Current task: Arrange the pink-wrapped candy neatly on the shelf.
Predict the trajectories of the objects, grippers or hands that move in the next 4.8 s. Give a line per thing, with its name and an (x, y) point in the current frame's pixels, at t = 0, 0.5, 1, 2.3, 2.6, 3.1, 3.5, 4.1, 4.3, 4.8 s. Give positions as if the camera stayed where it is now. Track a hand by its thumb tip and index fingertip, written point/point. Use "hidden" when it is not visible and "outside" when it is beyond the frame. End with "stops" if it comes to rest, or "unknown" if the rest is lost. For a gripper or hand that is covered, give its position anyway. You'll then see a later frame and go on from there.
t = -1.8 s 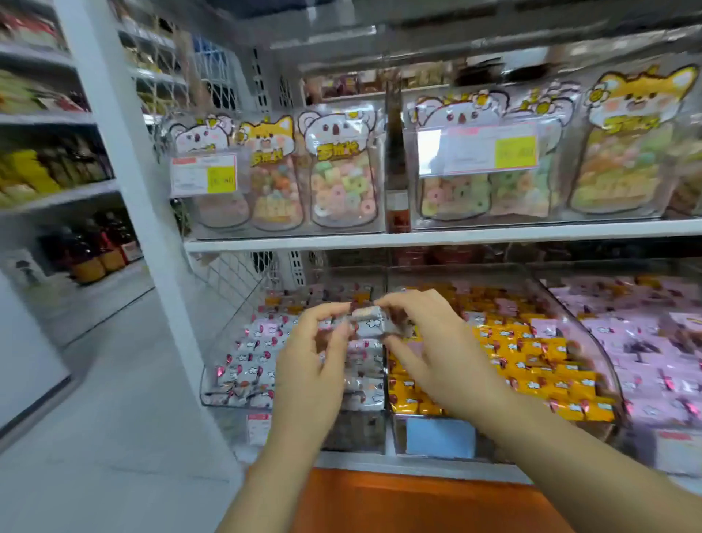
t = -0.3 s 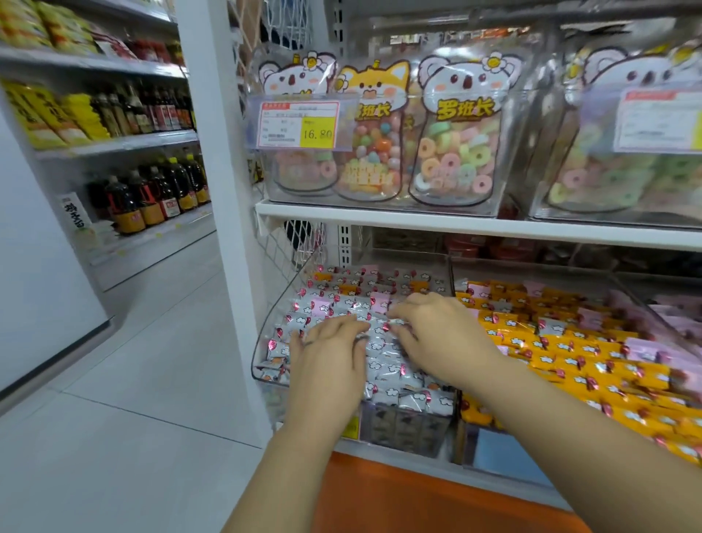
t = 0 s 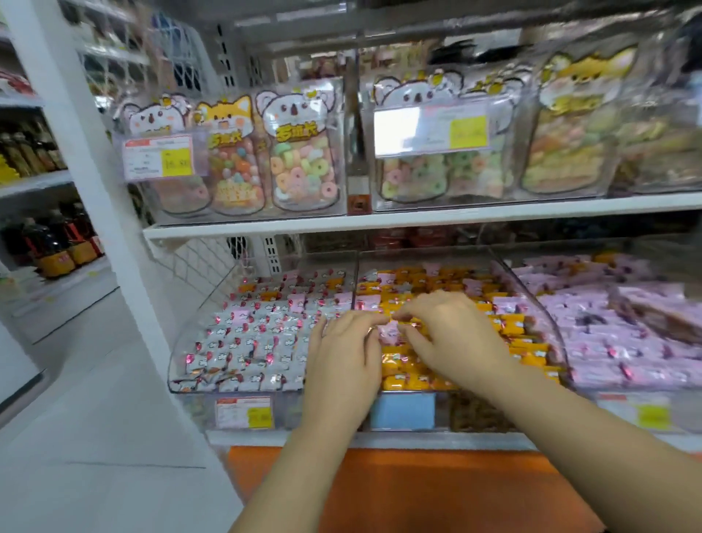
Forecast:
pink-wrapped candy: (656, 312) (684, 303) outside (628, 298) hidden hidden hidden hidden hidden hidden
left hand: (374, 326)/(391, 317) (571, 317)/(586, 312) (589, 313)/(582, 300) (576, 314)/(578, 271) (573, 314)/(577, 274) (673, 322)/(675, 299) outside outside outside outside
right hand: (396, 322)/(388, 312) (619, 327)/(621, 308) (651, 305)/(653, 275) (604, 313)/(589, 282) (608, 318)/(584, 312) outside outside outside outside outside

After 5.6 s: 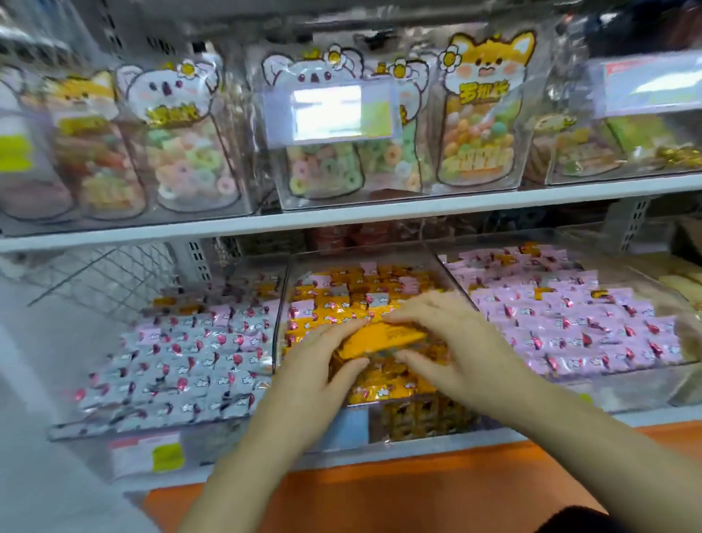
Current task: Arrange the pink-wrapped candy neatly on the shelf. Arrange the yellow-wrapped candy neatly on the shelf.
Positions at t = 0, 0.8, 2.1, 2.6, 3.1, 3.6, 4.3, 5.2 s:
yellow-wrapped candy: (380, 339) (337, 296) hidden (360, 314) stops
pink-wrapped candy: (319, 341) (319, 341) (403, 302) (633, 286) outside outside (676, 348) hidden
left hand: (371, 354)/(379, 313) (292, 342)/(303, 320) (383, 332)/(368, 292) (598, 317)/(578, 283) (662, 349)/(665, 335) (646, 401)/(634, 373) (650, 390)/(671, 345) (561, 356)/(567, 347)
right hand: (392, 354)/(378, 313) (315, 322)/(313, 297) (435, 277)/(429, 283) (641, 284)/(687, 243) outside outside outside/(671, 354) (609, 345)/(586, 325)

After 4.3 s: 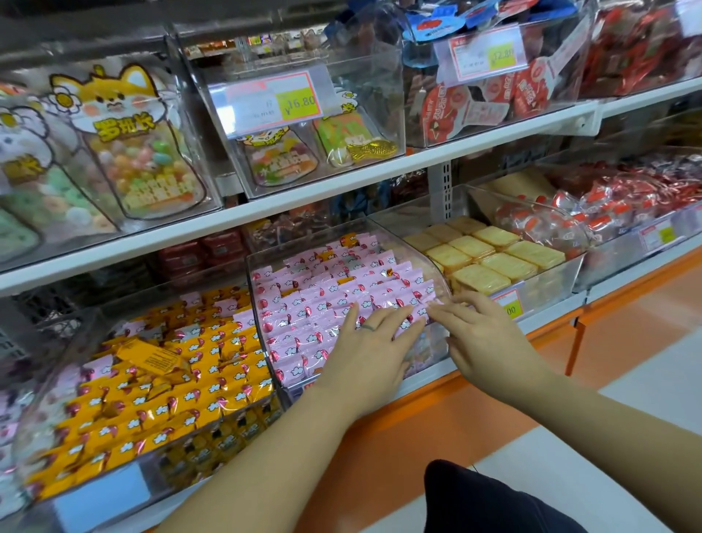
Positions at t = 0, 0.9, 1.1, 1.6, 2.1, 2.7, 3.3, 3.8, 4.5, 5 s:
yellow-wrapped candy: (152, 358) (152, 358) (152, 358) (154, 361) (133, 353) (97, 346) (101, 379) (96, 386) hidden hidden
left hand: (411, 353)/(423, 308) (308, 353)/(325, 340) (207, 387)/(231, 370) (60, 423)/(85, 400) (15, 429)/(23, 384) (11, 409)/(12, 402) (40, 430)/(55, 398) (32, 432)/(37, 392) (32, 431)/(31, 388) outside
right hand: (453, 333)/(432, 314) (356, 328)/(346, 312) (288, 340)/(281, 331) (145, 379)/(146, 349) (111, 366)/(112, 346) (51, 346)/(68, 310) (42, 386)/(37, 355) (42, 414)/(37, 389) (82, 417)/(126, 416) outside/(6, 354)

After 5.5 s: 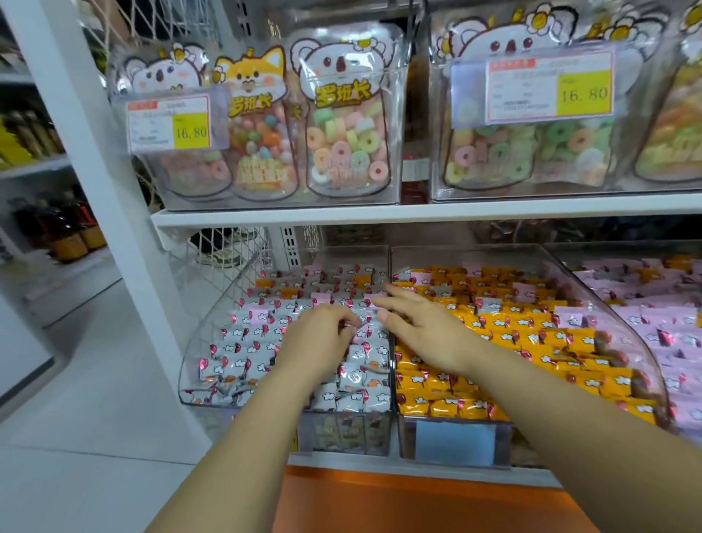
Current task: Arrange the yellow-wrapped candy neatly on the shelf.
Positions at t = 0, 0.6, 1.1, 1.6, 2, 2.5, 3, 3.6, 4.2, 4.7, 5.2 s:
pink-wrapped candy: (351, 325) (350, 301) (362, 296) (604, 301) outside outside outside outside outside stops
yellow-wrapped candy: outside outside outside outside outside outside outside outside outside (500, 293) (437, 294)
left hand: (354, 322)/(361, 322) (331, 281)/(344, 278) (320, 274)/(338, 256) (592, 274)/(631, 252) (672, 322)/(682, 299) outside outside/(693, 308) outside (693, 266)/outside (513, 313)/(490, 275) (450, 302)/(435, 277)
right hand: (376, 308)/(365, 289) (375, 309)/(364, 291) (384, 318)/(377, 274) (586, 335)/(582, 298) outside outside outside outside outside/(691, 273) (521, 325)/(503, 287) (486, 300)/(485, 297)

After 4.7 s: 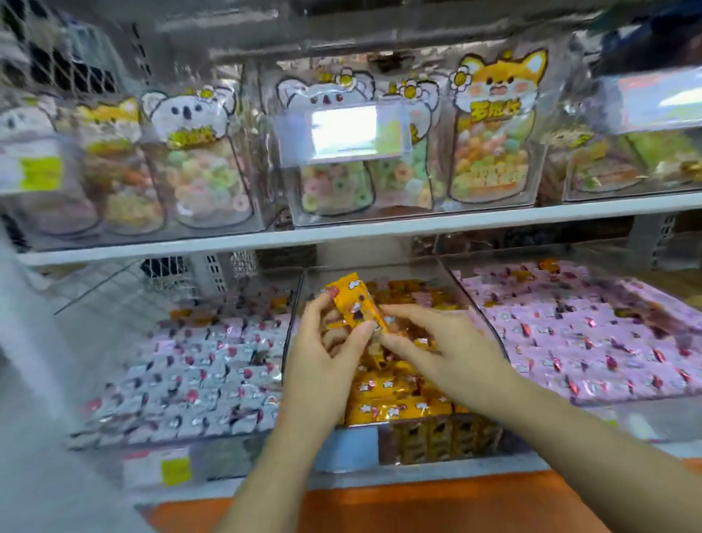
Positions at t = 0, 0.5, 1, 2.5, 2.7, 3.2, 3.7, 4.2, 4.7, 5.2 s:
yellow-wrapped candy: (358, 304) (315, 310) (313, 313) (381, 291) (377, 293) hidden hidden hidden hidden hidden
silver-wrapped candy: hidden hidden (383, 312) (415, 341) (413, 342) (411, 342) (410, 343) (429, 345) (321, 297) (233, 316)
left hand: (371, 321)/(348, 289) (329, 316)/(311, 295) (326, 321)/(308, 300) (384, 288)/(367, 267) (381, 291)/(364, 267) (367, 316)/(382, 289) (380, 318)/(392, 310) (436, 341)/(443, 313) (319, 308)/(318, 280) (233, 315)/(212, 278)
right hand: (379, 331)/(372, 299) (385, 310)/(387, 308) (393, 295)/(391, 294) (429, 329)/(440, 327) (428, 331)/(430, 325) (428, 332)/(433, 334) (429, 333)/(434, 335) (445, 317)/(436, 331) (362, 305)/(359, 311) (271, 378)/(263, 337)

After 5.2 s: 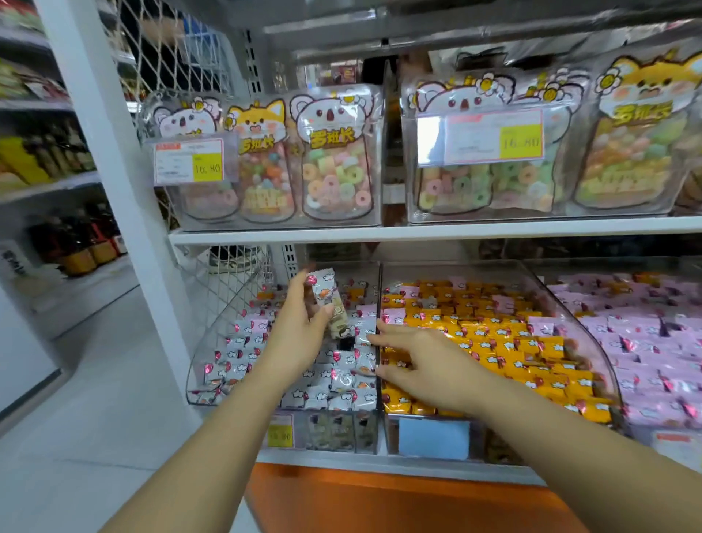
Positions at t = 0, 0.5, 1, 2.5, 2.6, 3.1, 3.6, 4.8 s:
silver-wrapped candy: (330, 302) (342, 311) hidden hidden hidden hidden hidden hidden
left hand: (331, 302)/(313, 265) (343, 304)/(338, 270) (349, 339)/(348, 324) (625, 333)/(634, 330) (629, 332)/(637, 329) outside outside/(701, 261) outside
right hand: (370, 363)/(359, 325) (369, 365)/(358, 326) (369, 365)/(356, 324) outside outside outside outside outside

